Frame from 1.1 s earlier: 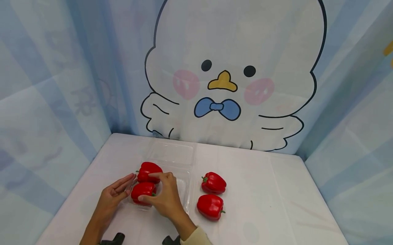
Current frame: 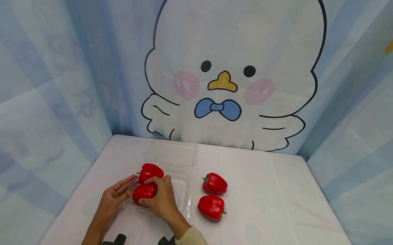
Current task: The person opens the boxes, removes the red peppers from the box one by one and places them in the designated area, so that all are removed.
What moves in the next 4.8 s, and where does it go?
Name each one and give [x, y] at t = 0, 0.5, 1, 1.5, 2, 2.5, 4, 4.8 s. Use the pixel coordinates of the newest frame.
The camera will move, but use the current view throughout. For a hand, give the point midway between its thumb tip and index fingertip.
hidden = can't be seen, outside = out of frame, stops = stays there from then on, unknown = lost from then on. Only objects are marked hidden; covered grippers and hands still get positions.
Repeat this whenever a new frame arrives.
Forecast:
red bell pepper: [145, 195] [147, 196] [148, 196] [153, 195] [157, 192] [165, 188] [194, 182] [210, 181]
right hand: [144, 191] [146, 192] [150, 191] [153, 190] [158, 186] [166, 183] [196, 178] [213, 177]

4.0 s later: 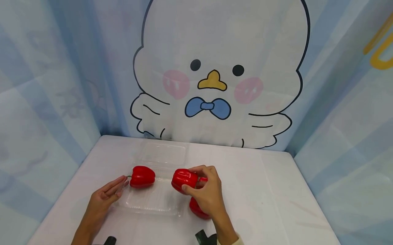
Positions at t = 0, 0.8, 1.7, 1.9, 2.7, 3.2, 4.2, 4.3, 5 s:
red bell pepper: [185, 180] [201, 179] [230, 180] [235, 182] [239, 184] stops
right hand: [187, 177] [204, 175] [233, 176] [238, 179] [243, 179] [242, 171] [208, 161] [205, 160] [181, 162]

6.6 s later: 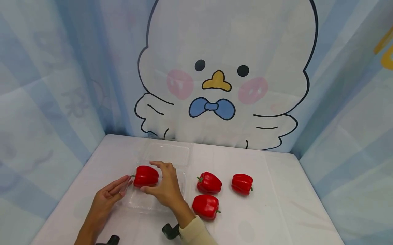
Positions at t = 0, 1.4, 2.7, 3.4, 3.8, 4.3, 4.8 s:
red bell pepper: [146, 176] [143, 180] [151, 176] [161, 176] [168, 176] [178, 178] [188, 181]
right hand: [148, 174] [143, 179] [149, 175] [160, 174] [168, 173] [177, 176] [188, 178]

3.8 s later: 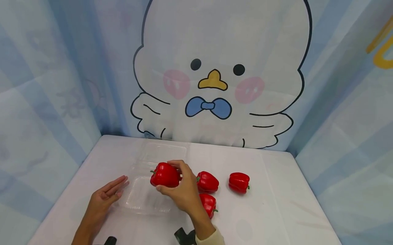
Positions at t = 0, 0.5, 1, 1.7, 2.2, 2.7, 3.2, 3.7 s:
red bell pepper: [165, 176] [175, 178] [185, 180] [206, 185] [219, 188] [231, 191] [238, 200] [238, 206]
right hand: [164, 173] [174, 176] [185, 177] [206, 181] [219, 183] [231, 185] [237, 194] [236, 200]

